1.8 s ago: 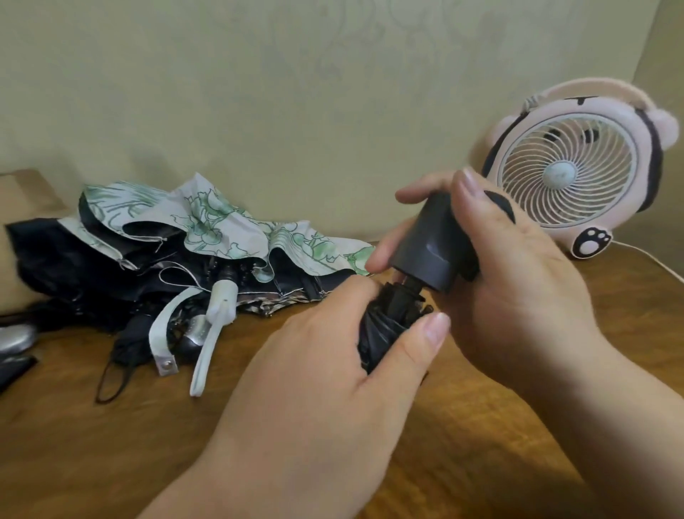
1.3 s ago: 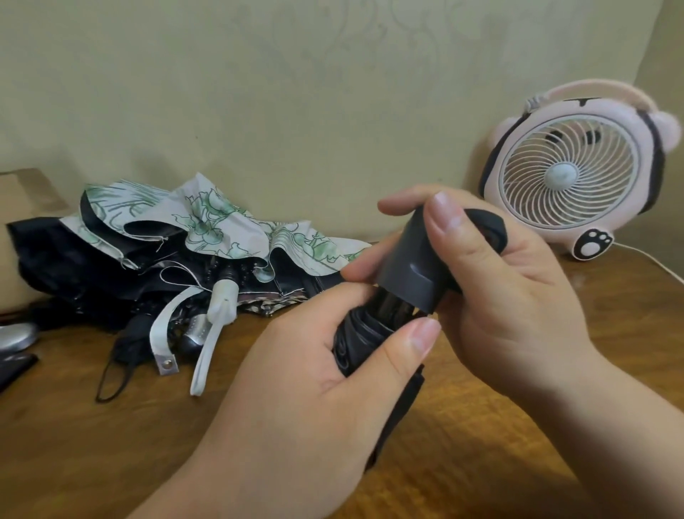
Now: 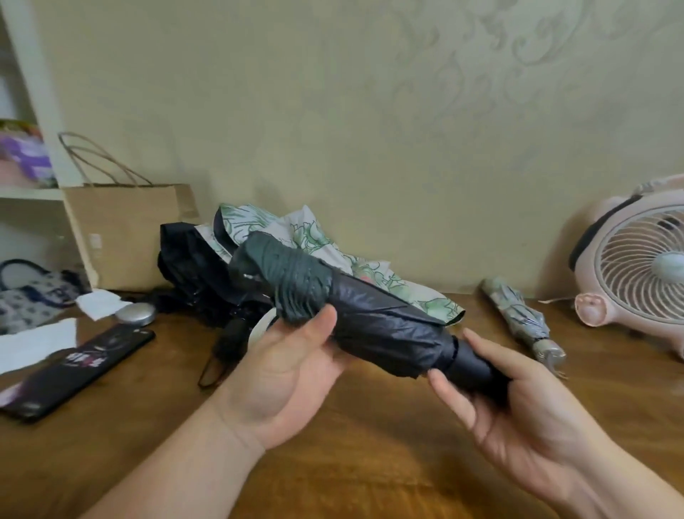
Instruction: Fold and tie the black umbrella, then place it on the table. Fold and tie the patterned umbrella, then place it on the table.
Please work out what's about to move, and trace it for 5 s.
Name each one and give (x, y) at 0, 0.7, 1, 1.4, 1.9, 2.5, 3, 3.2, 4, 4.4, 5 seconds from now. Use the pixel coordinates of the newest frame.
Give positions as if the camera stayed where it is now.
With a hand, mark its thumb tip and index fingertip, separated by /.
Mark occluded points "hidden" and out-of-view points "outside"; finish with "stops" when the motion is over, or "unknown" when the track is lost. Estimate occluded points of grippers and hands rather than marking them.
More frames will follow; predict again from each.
black folding umbrella: (363, 319) (327, 333) (328, 363) (367, 333) (439, 302) (500, 334) (505, 319) (507, 317) (461, 342) stops
white umbrella with green floral pattern: (315, 248) (315, 248) (315, 248) (315, 248) (315, 248) (315, 248) (315, 248) (315, 248) (315, 248) (280, 264) (380, 200)
left hand: (353, 305)/(364, 277) (343, 296)/(345, 290) (328, 287)/(355, 308) (357, 315)/(384, 305) (442, 328)/(448, 313) (540, 401)/(498, 341) (521, 361)/(497, 318) (528, 361)/(504, 320) (259, 315)/(263, 327) (243, 315)/(243, 335) (260, 327)/(259, 350)
right hand: (464, 336)/(434, 331) (367, 398)/(367, 354) (383, 386)/(367, 447) (370, 408)/(395, 324) (427, 352)/(454, 315) (509, 380)/(507, 357) (522, 360)/(520, 356) (530, 362)/(530, 359) (314, 325)/(329, 328) (298, 310)/(297, 314) (407, 242)/(404, 267)

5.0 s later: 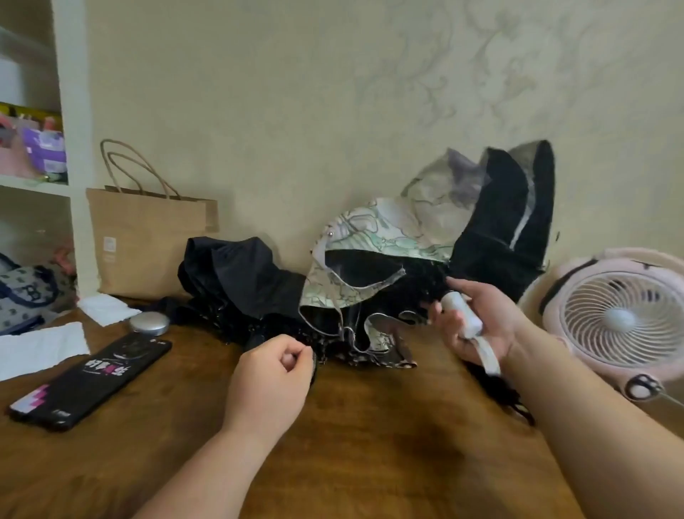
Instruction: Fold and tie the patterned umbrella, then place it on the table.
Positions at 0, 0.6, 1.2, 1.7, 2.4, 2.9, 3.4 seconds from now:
white umbrella with green floral pattern: (422, 246) (440, 339) (441, 340) (438, 333) (448, 389) (454, 447) (461, 446)
left hand: (307, 347)/(310, 368) (345, 364)/(337, 352) (369, 387)/(354, 383) (309, 295)/(311, 316) (503, 299)/(507, 300) (476, 324)/(465, 308) (476, 359)/(468, 305)
right hand: (439, 283)/(435, 304) (464, 394)/(469, 394) (463, 369)/(460, 380) (493, 364)/(503, 330) (502, 267)/(513, 284) (490, 299)/(501, 304) (512, 293)/(510, 296)

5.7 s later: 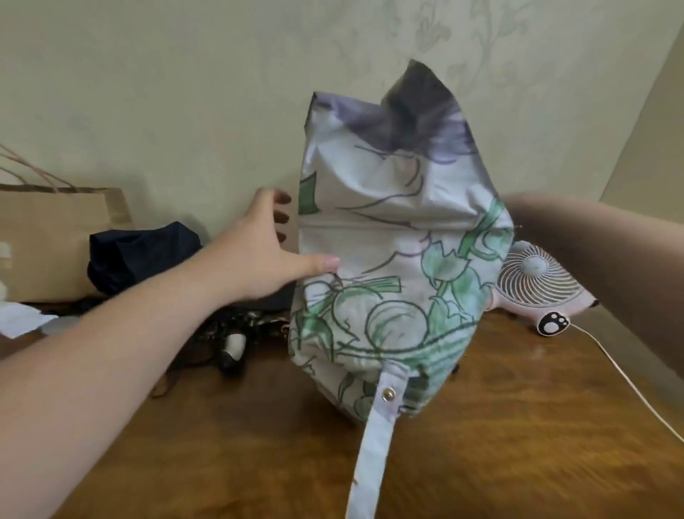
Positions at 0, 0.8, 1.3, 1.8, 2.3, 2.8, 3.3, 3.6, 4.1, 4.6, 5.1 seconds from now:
white umbrella with green floral pattern: hidden hidden (361, 256) (345, 300) (322, 356) (314, 348) (320, 352) (318, 342) (382, 198) (347, 356) (356, 349)
left hand: (343, 263)/(294, 193) (334, 263)/(277, 282) (303, 292)/(296, 293) (309, 297)/(326, 294) (315, 366)/(331, 368) (287, 410)/(302, 402) (288, 404)/(295, 404) (315, 357)/(308, 371) (357, 287)/(373, 266) (377, 493)/(383, 509) outside

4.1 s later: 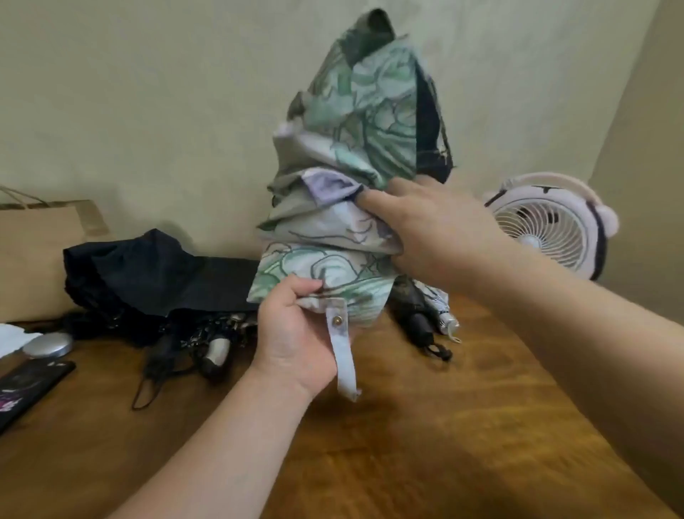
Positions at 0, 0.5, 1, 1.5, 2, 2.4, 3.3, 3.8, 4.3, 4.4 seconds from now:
white umbrella with green floral pattern: (347, 187) (328, 355) (335, 348) (336, 344) (331, 343) (332, 337) (337, 373) (343, 361) stops
left hand: (325, 284)/(345, 260) (354, 498)/(365, 513) outside (303, 409)/(282, 406) (314, 412)/(291, 385) (307, 399)/(296, 352) (308, 463)/(294, 429) (324, 489)/(317, 448) (307, 448)/(304, 433) (302, 432)/(290, 419)
right hand: (390, 238)/(364, 200) (375, 379)/(342, 336) (378, 377)/(346, 324) (390, 428)/(398, 398) (387, 443)/(383, 417) (378, 421)/(361, 401) (426, 422)/(416, 403) (403, 365)/(407, 377) (398, 369)/(405, 378) (399, 373)/(411, 383)

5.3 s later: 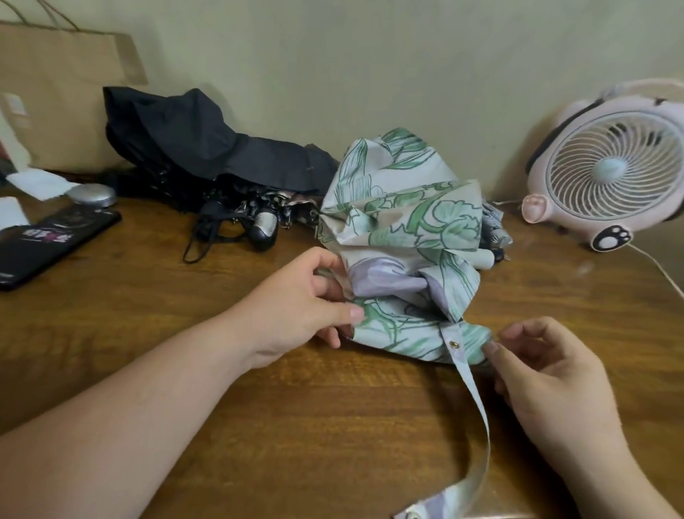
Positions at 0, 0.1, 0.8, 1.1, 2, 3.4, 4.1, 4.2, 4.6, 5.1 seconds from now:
white umbrella with green floral pattern: (404, 246) (405, 248) (406, 242) (403, 255) (424, 243) (404, 249) (401, 254) (399, 254) (399, 261) (401, 263)
left hand: (358, 314)/(351, 279) (361, 332)/(365, 277) (358, 333)/(349, 244) (365, 339)/(355, 305) (380, 221)/(384, 208) (379, 274)/(380, 190) (387, 300)/(380, 241) (388, 291)/(384, 234) (338, 256)/(312, 238) (357, 291)/(348, 225)
right hand: (485, 343)/(497, 345) (490, 345)/(498, 348) (491, 348)/(494, 332) (476, 374)/(466, 369) (492, 199)/(472, 214) (401, 203)/(393, 150) (426, 216)/(436, 203) (443, 234)/(446, 214) (399, 302)/(391, 225) (405, 240)/(422, 176)

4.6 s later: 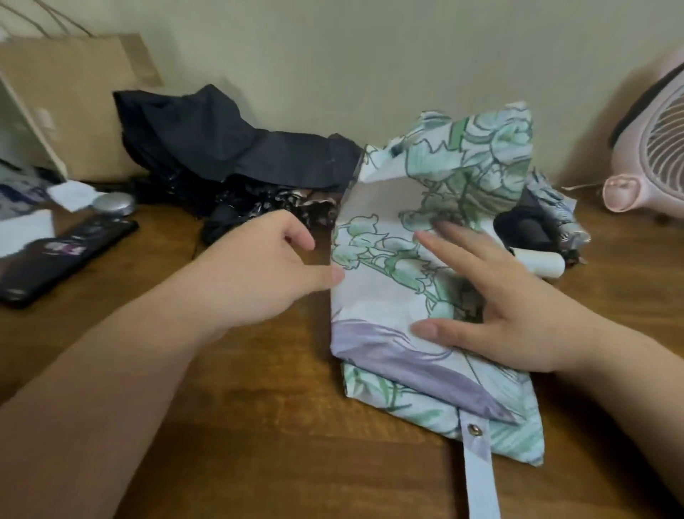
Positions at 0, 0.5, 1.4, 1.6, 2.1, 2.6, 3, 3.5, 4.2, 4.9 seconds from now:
white umbrella with green floral pattern: (427, 273) (428, 278) (424, 277) (426, 274) (425, 280) (429, 278) (426, 280) (436, 272) (445, 274) (440, 278)
left hand: (349, 268)/(320, 246) (371, 313)/(362, 229) (374, 316)/(366, 241) (364, 372)/(388, 275) (385, 353)/(368, 309) (387, 300)/(371, 263) (325, 386)/(324, 339) (357, 408)/(337, 334) (373, 382)/(358, 305) (386, 280)/(339, 268)
right hand: (427, 327)/(418, 226) (433, 248)/(457, 161) (379, 246)/(397, 184) (379, 286)/(391, 208) (408, 373)/(380, 236) (468, 324)/(481, 239) (534, 448)/(544, 388) (543, 412)/(552, 376) (530, 417)/(548, 365) (535, 320)/(557, 306)

